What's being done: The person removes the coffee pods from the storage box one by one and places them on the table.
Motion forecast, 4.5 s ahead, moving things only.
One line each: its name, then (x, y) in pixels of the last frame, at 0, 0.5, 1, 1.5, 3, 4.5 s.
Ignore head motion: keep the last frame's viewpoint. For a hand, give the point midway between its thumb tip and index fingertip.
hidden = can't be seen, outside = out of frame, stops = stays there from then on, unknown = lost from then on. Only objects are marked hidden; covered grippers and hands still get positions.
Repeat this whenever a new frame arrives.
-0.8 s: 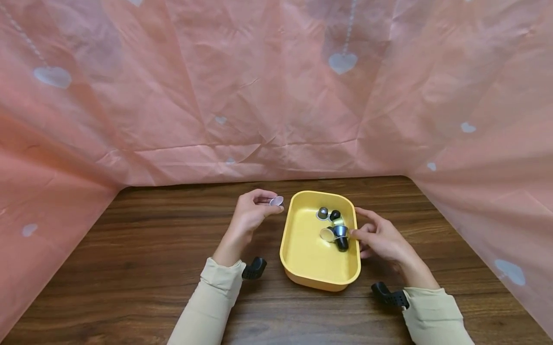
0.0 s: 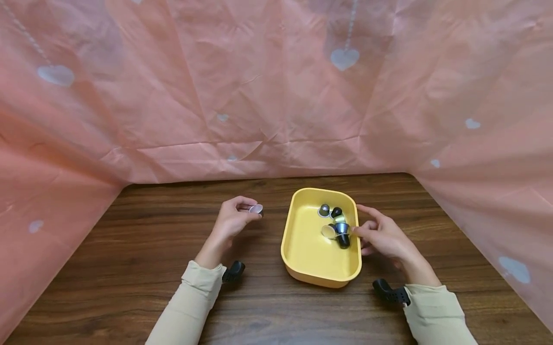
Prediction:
dark blue coffee pod with silver lid: (257, 209) (228, 220) (219, 221) (212, 222) stops
left hand: (264, 211) (235, 221) (227, 222) (218, 223) (213, 210) (240, 188)

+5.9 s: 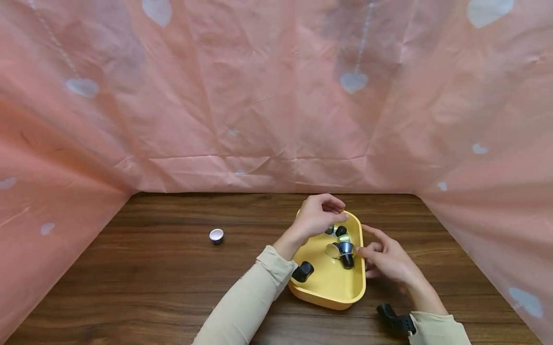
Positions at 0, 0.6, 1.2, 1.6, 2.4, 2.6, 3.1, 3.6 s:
metallic purple coffee pod with silver lid: (334, 250) (334, 250) (334, 253) (334, 253) (334, 246) (334, 244) (340, 227) (342, 211)
left hand: (352, 213) (345, 235) (340, 252) (339, 251) (336, 248) (337, 247) (344, 229) (344, 213)

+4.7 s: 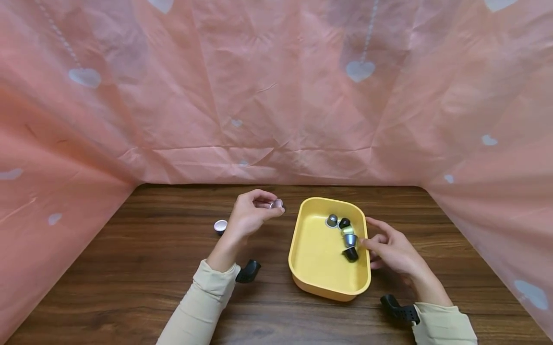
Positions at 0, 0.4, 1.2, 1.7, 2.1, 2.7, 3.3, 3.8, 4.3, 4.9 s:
metallic purple coffee pod with silver lid: (276, 205) (262, 215) (250, 226) stops
left hand: (286, 206) (270, 216) (257, 228) (257, 225) (260, 212) (261, 200) (268, 206) (275, 210) (291, 206) (325, 197)

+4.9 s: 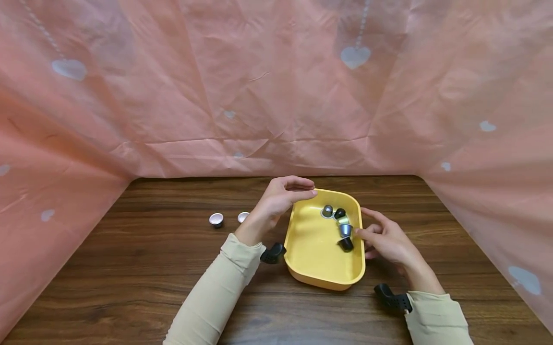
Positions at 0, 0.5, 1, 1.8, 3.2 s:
left hand: (320, 189) (331, 192) (340, 195) (352, 213) (348, 227)

